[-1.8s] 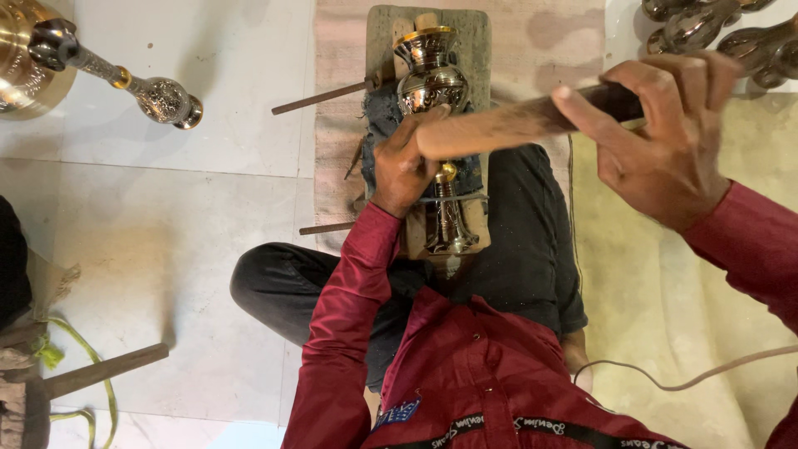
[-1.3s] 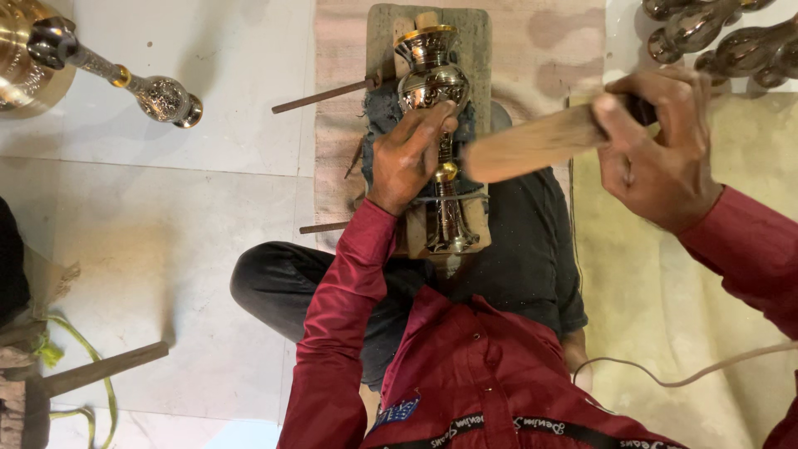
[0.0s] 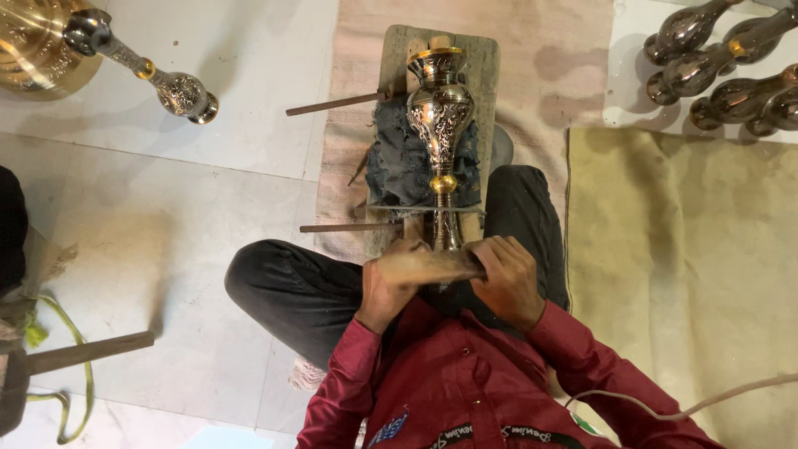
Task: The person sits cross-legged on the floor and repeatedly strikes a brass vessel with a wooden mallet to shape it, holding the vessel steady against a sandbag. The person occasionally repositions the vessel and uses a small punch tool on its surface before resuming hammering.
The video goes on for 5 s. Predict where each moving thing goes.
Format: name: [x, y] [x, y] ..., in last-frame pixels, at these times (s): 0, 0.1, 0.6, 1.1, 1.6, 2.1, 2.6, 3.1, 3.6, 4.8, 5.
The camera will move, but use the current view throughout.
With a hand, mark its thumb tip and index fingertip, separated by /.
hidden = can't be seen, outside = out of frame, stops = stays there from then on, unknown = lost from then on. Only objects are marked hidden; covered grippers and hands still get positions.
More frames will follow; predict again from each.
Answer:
wooden mallet stick with dark handle: [446, 266] [442, 260] [458, 250] [556, 153] [528, 136] [542, 112] [563, 91] [571, 96] [562, 113] [559, 115] [546, 135]
small metal punch with red band: hidden hidden hidden [394, 181] [433, 140] [444, 135] [447, 134] [448, 133] hidden [444, 134] [410, 128]
left hand: [422, 266]/[420, 248] [422, 264]/[427, 250] [439, 264]/[430, 245] [396, 189]/[392, 174] [436, 147]/[424, 124] [444, 147]/[440, 126] [444, 148]/[442, 136] [442, 147]/[444, 125] [445, 145]/[443, 131] [445, 141]/[440, 116] [421, 134]/[404, 104]
right hand: [476, 266]/[470, 248] [472, 264]/[469, 246] [463, 258]/[468, 240] [549, 208]/[564, 171] [555, 171]/[552, 116] [582, 127]/[537, 91] [599, 127]/[571, 74] [607, 127]/[570, 84] [600, 134]/[560, 93] [597, 147]/[561, 96] [577, 166]/[557, 118]

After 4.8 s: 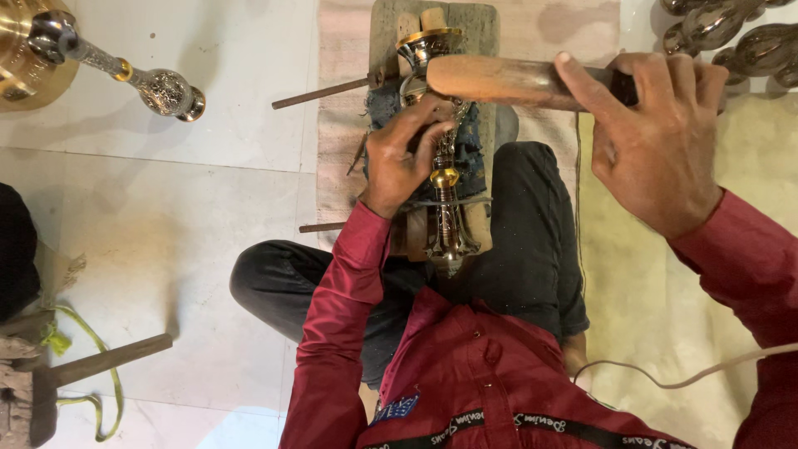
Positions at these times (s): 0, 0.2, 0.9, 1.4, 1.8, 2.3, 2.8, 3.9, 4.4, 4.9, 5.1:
wooden mallet stick with dark handle: [567, 86] [553, 106] [567, 84] [556, 80] [570, 86] [573, 84] [570, 73] [581, 82] [547, 108] [542, 113] [511, 184]
small metal punch with red band: [443, 115] [407, 111] [442, 121] hidden hidden hidden [443, 122] [440, 117] [392, 110] [392, 125] [411, 180]
left hand: [445, 122]/[438, 96] [419, 116]/[398, 85] [437, 136]/[435, 113] [436, 138]/[434, 120] [434, 136]/[437, 117] [437, 135]/[436, 126] [440, 132]/[441, 118] [440, 122]/[438, 105] [405, 109]/[381, 77] [402, 123]/[375, 97] [417, 172]/[395, 152]
right hand: [610, 118]/[569, 66] [588, 138]/[565, 88] [598, 113]/[554, 73] [600, 104]/[555, 58] [612, 102]/[548, 73] [610, 97]/[560, 70] [608, 94]/[572, 57] [622, 108]/[581, 67] [568, 150]/[565, 98] [564, 156]/[566, 108] [488, 225]/[504, 209]

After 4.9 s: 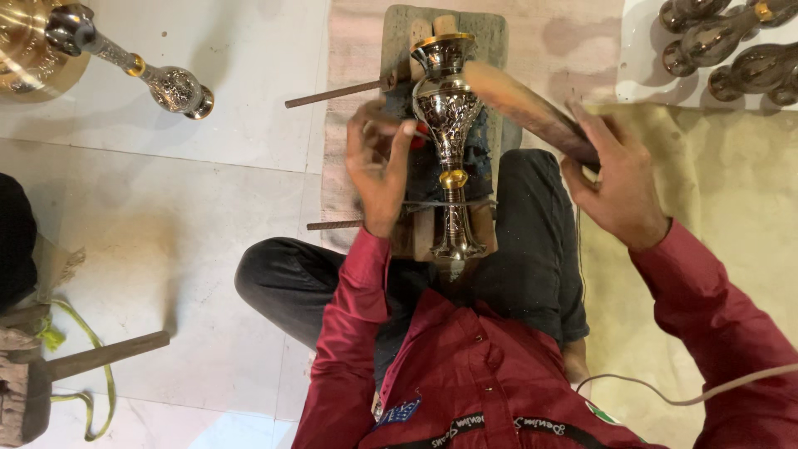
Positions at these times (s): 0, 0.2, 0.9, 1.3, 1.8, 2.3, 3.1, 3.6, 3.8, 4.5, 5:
wooden mallet stick with dark handle: [546, 121] [513, 190] [478, 207] [492, 214] [569, 106] [596, 55] [586, 14] [591, 14] [588, 14] [597, 14] [589, 77]
small metal punch with red band: [399, 128] [415, 184] [423, 197] [450, 217] [427, 106] [439, 88] [437, 87] [435, 84] [435, 85] [435, 83] [413, 109]
left hand: [409, 126]/[383, 100] [421, 175]/[400, 155] [425, 190]/[403, 171] [456, 210]/[439, 197] [437, 96]/[424, 77] [443, 94]/[431, 64] [445, 92]/[433, 67] [443, 93]/[433, 60] [446, 92]/[434, 59] [446, 88]/[436, 50] [417, 111]/[396, 90]
right hand: [566, 164]/[569, 116] [491, 230]/[506, 215] [461, 256]/[464, 225] [465, 269]/[465, 235] [565, 152]/[589, 115] [634, 81]/[584, 42] [652, 62]/[588, 2] [652, 63]/[608, 11] [642, 53]/[610, 15] [655, 48]/outside [624, 105]/[572, 60]

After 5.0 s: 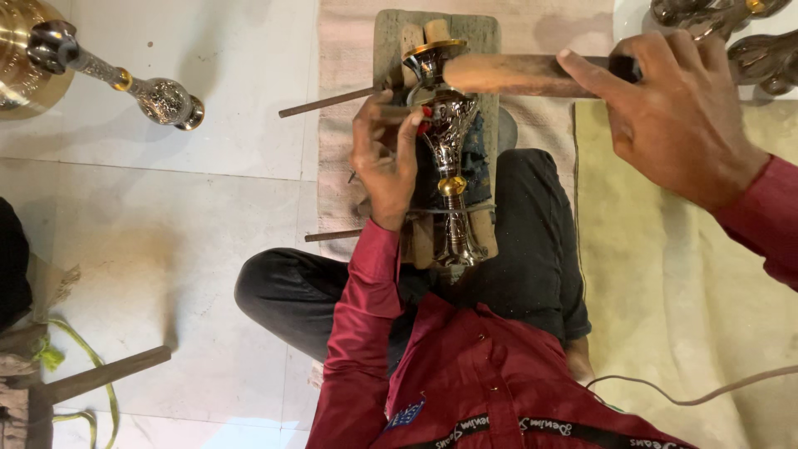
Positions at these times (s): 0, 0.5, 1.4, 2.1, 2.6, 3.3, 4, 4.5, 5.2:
wooden mallet stick with dark handle: [583, 76] [564, 45] [457, 94] [587, 71] [562, 82] [569, 108] [556, 134] [573, 155] [553, 123]
small metal punch with red band: [407, 114] [418, 122] hidden [441, 110] [444, 108] [449, 105] [464, 123] [469, 127] [425, 106]
left hand: [411, 115]/[389, 95] [428, 123]/[399, 116] [424, 122]/[416, 119] [443, 123]/[442, 115] [435, 129]/[440, 114] [440, 117]/[459, 97] [440, 127]/[484, 119] [436, 137]/[475, 129] [434, 111]/[423, 100]
right hand: [619, 103]/[565, 60] [608, 77]/[537, 38] [492, 107]/[437, 91] [615, 97]/[563, 56] [624, 85]/[553, 75] [600, 141]/[580, 94] [589, 165]/[569, 119] [580, 173]/[605, 142] [585, 159]/[568, 114]

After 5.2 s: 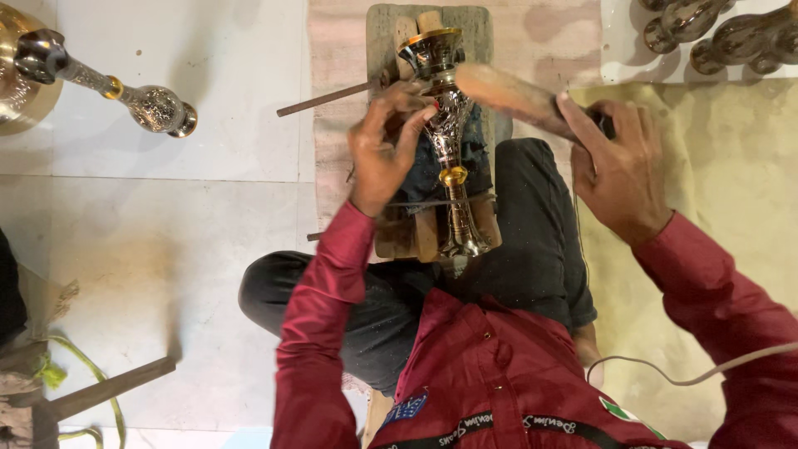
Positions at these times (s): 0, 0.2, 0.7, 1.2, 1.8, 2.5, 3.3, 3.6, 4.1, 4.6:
wooden mallet stick with dark handle: [549, 112] [562, 84] [562, 45] [514, 68] [540, 61] [529, 74] [551, 60] [520, 81] [558, 60] [573, 63]
small metal punch with red band: [420, 101] [420, 109] [422, 114] hidden hidden hidden hidden hidden hidden [428, 118]
left hand: [429, 106]/[418, 94] [426, 112]/[408, 105] [426, 110]/[400, 111] [423, 114]/[411, 107] [425, 118]/[413, 110] [427, 123]/[420, 114] [429, 122]/[417, 108] [430, 124]/[423, 108] [424, 116]/[424, 107] [428, 112]/[428, 98]
right hand: [582, 147]/[563, 102] [599, 119]/[560, 74] [603, 67]/[550, 47] [539, 89]/[484, 71] [558, 82]/[501, 67] [554, 93]/[502, 81] [579, 77]/[507, 67] [583, 87]/[518, 68] [594, 66]/[532, 63] [618, 80]/[555, 59]

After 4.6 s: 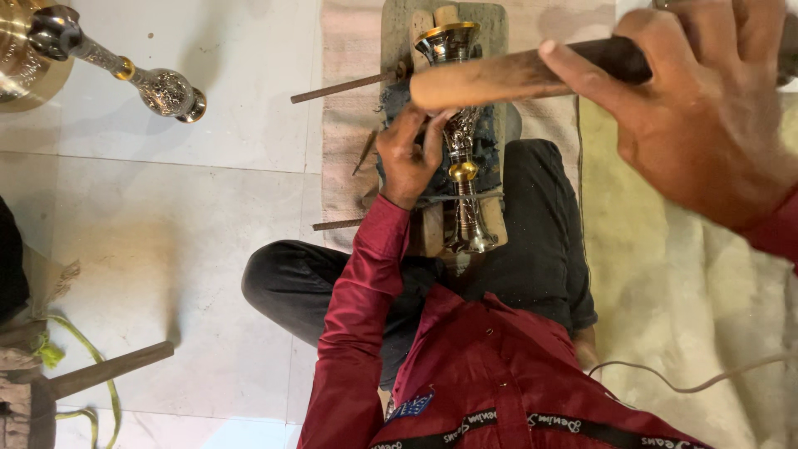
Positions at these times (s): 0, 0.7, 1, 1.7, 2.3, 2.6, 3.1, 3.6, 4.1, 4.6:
wooden mallet stick with dark handle: [589, 65] [612, 79] [598, 82] [581, 89] [597, 88] [595, 85] [604, 85] [607, 89] [587, 106] [606, 101]
small metal punch with red band: [438, 115] [450, 105] hidden hidden hidden hidden hidden [457, 106] [463, 107] [468, 108]
left hand: [439, 109]/[439, 95] [443, 115]/[451, 90] [443, 118]/[447, 100] [441, 123]/[446, 102] [442, 123]/[448, 109] [443, 121]/[451, 107] [439, 122]/[454, 101] [444, 120]/[460, 103] [443, 120]/[469, 102] [446, 119]/[471, 102]
right hand: [632, 84]/[570, 60] [639, 94]/[589, 63] [641, 92]/[579, 74] [624, 101]/[579, 78] [638, 96]/[593, 77] [640, 97]/[588, 76] [646, 85]/[588, 80] [653, 109]/[604, 85] [609, 132]/[585, 98] [637, 125]/[608, 90]

